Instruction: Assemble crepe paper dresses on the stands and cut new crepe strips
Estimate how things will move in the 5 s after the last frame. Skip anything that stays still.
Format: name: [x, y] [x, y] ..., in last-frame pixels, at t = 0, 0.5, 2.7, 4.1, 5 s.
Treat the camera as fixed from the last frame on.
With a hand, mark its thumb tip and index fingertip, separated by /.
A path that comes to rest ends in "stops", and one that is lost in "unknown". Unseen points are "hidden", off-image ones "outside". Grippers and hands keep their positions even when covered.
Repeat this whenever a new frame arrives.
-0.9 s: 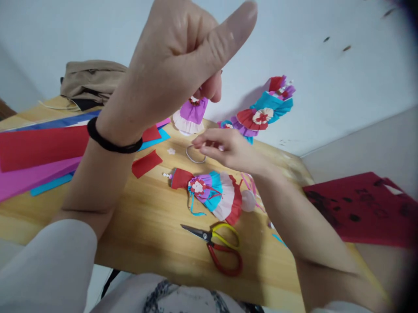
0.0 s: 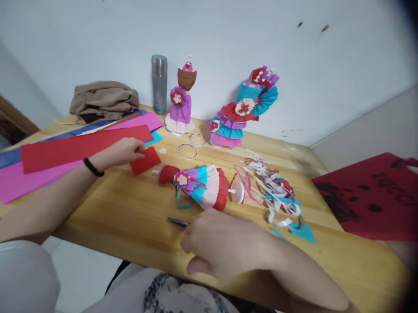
small red crepe paper piece: [146, 161] [225, 147] [136, 146] stops
small white paper flower: [163, 150] hidden hidden [212, 150] [211, 148]
left hand: [145, 155]/[138, 156] [227, 145]/[221, 144] [193, 145]/[189, 144] [212, 156]/[220, 150] [213, 148]/[214, 150]
right hand: [191, 266]/[202, 256] [227, 144]/[227, 143] [270, 262]/[259, 260] [215, 153]/[218, 151] [209, 149]/[219, 158]

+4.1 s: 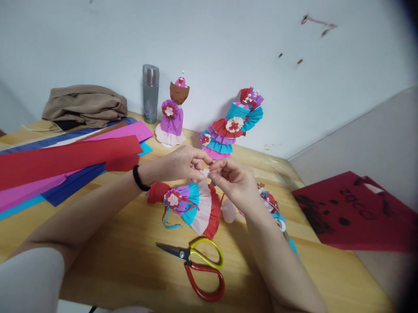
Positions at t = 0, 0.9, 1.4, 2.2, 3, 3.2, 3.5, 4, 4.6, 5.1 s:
small white paper flower: [205, 173] [204, 170] [203, 171] [203, 171] [230, 139] [231, 140] [231, 139] [236, 125] stops
left hand: [204, 178]/[213, 171] [206, 169]/[206, 171] [204, 174]/[201, 177] [202, 171]/[197, 174] [232, 138]/[228, 141] [231, 139]/[229, 143] [234, 138]/[229, 143] [229, 123]/[229, 112] [236, 129]/[242, 110] [238, 126]/[241, 109]
right hand: [208, 175]/[211, 173] [202, 171]/[211, 179] [201, 173]/[207, 178] [200, 174]/[207, 177] [230, 139]/[233, 141] [231, 139]/[234, 145] [230, 139]/[233, 144] [238, 127]/[239, 130] stops

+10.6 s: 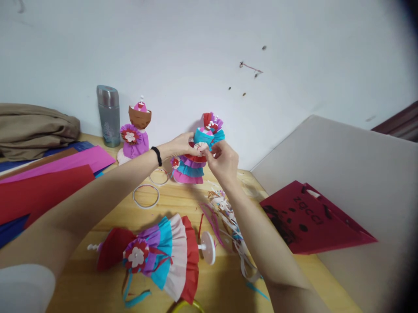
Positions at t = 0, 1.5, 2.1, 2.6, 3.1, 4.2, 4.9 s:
small white paper flower: [203, 149] [191, 172] [179, 173] [178, 170] [181, 169] stops
left hand: [202, 154]/[203, 144] [177, 163]/[186, 155] unknown
right hand: [206, 149]/[211, 152] [194, 171]/[194, 169] [181, 174]/[180, 171] [181, 171]/[181, 170] [184, 170]/[184, 169] stops

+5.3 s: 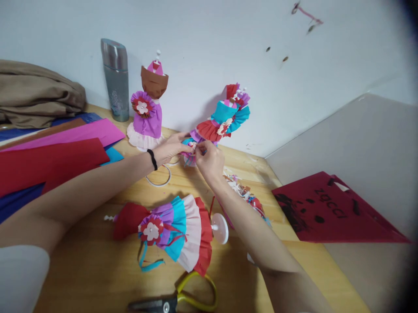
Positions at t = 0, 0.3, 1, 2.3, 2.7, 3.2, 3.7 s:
right hand: [198, 149]/[196, 148] [198, 149]/[196, 149] [198, 150]/[194, 152] [196, 152]/[195, 152] [196, 152]/[195, 154] [194, 153]/[195, 156] [193, 154]/[193, 158]

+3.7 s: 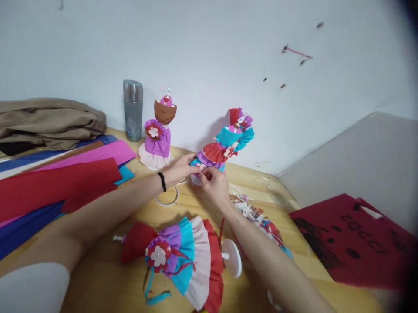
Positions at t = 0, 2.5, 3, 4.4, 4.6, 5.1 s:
crepe dress with red bodice on stand: [175, 253] [175, 253] [177, 249] [218, 183] [213, 180] [210, 183]
small red crepe paper piece: [88, 197] [88, 197] [88, 197] [95, 201] [101, 200] [147, 256]
left hand: [204, 171]/[207, 162] [123, 149]/[113, 180] [116, 157]/[112, 173] [88, 201]/[85, 198] [95, 198]/[91, 198] [134, 252]/[130, 245]

